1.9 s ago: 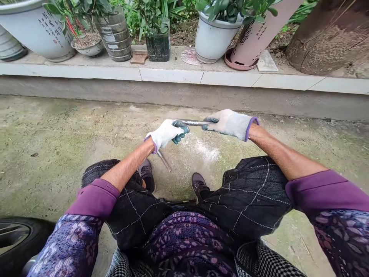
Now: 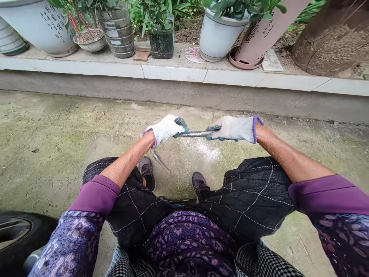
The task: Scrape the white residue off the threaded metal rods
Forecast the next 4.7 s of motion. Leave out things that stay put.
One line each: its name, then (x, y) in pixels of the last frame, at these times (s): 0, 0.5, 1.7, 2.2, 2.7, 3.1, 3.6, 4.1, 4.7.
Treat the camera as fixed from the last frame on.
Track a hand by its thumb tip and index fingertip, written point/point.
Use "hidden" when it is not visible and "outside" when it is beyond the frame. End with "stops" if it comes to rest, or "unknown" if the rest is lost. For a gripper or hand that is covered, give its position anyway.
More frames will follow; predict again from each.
rod with shiny coiled threading and a long pale handle: (197, 134) (196, 118) (192, 109) (196, 106) (197, 127) (196, 119) (195, 132) (197, 118) (198, 127)
left hand: (183, 132)/(186, 132) (186, 126)/(186, 124) (187, 109)/(185, 111) (186, 122)/(190, 123) (186, 131)/(188, 131) (187, 133)/(190, 133) (185, 131)/(188, 131) (187, 135)/(192, 134) (184, 132)/(187, 131)
right hand: (209, 137)/(210, 135) (200, 126)/(200, 126) (196, 116)/(195, 116) (200, 113)/(198, 116) (200, 133)/(204, 133) (199, 126)/(198, 126) (202, 136)/(204, 138) (199, 126)/(199, 126) (204, 132)/(205, 133)

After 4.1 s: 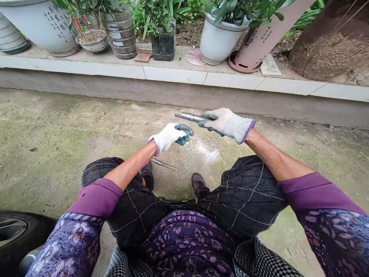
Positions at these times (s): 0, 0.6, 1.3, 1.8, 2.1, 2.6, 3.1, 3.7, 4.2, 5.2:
rod with shiny coiled threading and a long pale handle: (197, 119) (198, 128) (197, 136) (198, 126) (198, 121) (199, 137) (197, 128) (198, 139) (198, 127) (197, 126)
short thin threaded metal rod: (164, 165) (168, 162) (167, 168) (170, 161) (170, 161) (170, 166) (170, 166) (171, 170) stops
left hand: (187, 135)/(192, 134) (184, 132)/(188, 132) (182, 130)/(185, 129) (185, 132)/(187, 131) (188, 134)/(189, 133) (183, 134)/(185, 133) (184, 133)/(186, 132) (183, 135)/(186, 134) (186, 133)/(186, 133) (184, 132)/(186, 131)
right hand: (199, 127)/(200, 127) (204, 133)/(205, 134) (202, 141)/(203, 142) (202, 131)/(203, 132) (201, 128)/(201, 126) (205, 143)/(206, 143) unknown

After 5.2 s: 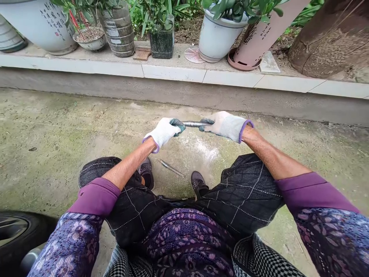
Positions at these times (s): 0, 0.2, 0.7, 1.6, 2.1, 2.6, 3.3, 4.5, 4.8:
rod with shiny coiled threading and a long pale handle: (197, 124) (196, 123) (197, 137) (195, 125) (195, 126) (195, 126) (180, 104) (160, 115) (159, 117)
left hand: (183, 130)/(185, 129) (185, 134)/(186, 132) (178, 136)/(182, 136) (182, 133)/(183, 131) (177, 136)/(182, 136) (178, 127)/(180, 126) (170, 104)/(170, 103) (172, 116)/(173, 115) (169, 117)/(170, 116)
right hand: (203, 130)/(203, 131) (202, 129)/(202, 128) (203, 143)/(204, 144) (199, 131)/(198, 130) unknown

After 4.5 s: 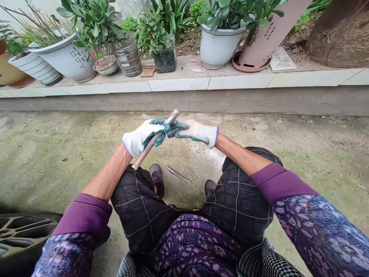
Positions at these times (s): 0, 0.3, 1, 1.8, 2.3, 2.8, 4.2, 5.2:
rod with shiny coiled threading and a long pale handle: (161, 129) (159, 132) (168, 131) (172, 138) (172, 130) (177, 141) (172, 134) (175, 139)
left hand: (171, 130)/(173, 129) (168, 131)/(171, 130) (173, 138)/(171, 132) (168, 140)/(167, 140) (175, 136)/(172, 133) (175, 143)/(176, 141) (170, 137)/(169, 136) (171, 141)/(173, 140)
right hand: (176, 136)/(170, 133) (177, 137)/(170, 129) (188, 139)/(186, 143) (187, 140)/(185, 143) (185, 139)/(183, 142) (192, 128)/(187, 129) (183, 142)/(182, 145) (187, 134)/(184, 137)

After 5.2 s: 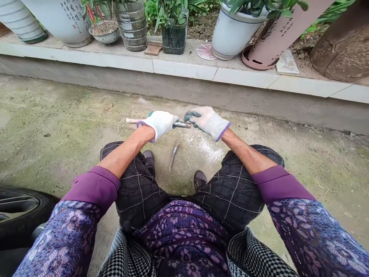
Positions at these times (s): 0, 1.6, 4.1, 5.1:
rod with shiny coiled threading and a long pale handle: (176, 124) (175, 116) hidden (180, 123)
short thin threaded metal rod: (173, 157) (177, 158) (181, 156) (190, 160)
right hand: (189, 119)/(185, 123) (181, 132)/(179, 135) (186, 124)/(183, 127) (196, 114)/(190, 116)

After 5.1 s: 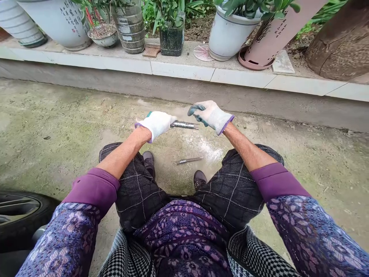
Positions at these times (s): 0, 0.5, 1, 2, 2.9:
rod with shiny coiled threading and a long pale handle: (178, 124) (171, 119) (179, 122) (173, 113) hidden
left hand: (169, 125)/(171, 125) (163, 119)/(164, 119) (173, 123)/(172, 122) (169, 119)/(168, 119) unknown
right hand: (194, 115)/(187, 116) (182, 128)/(180, 130) (189, 119)/(184, 121) (181, 128)/(179, 129) (181, 132)/(178, 134)

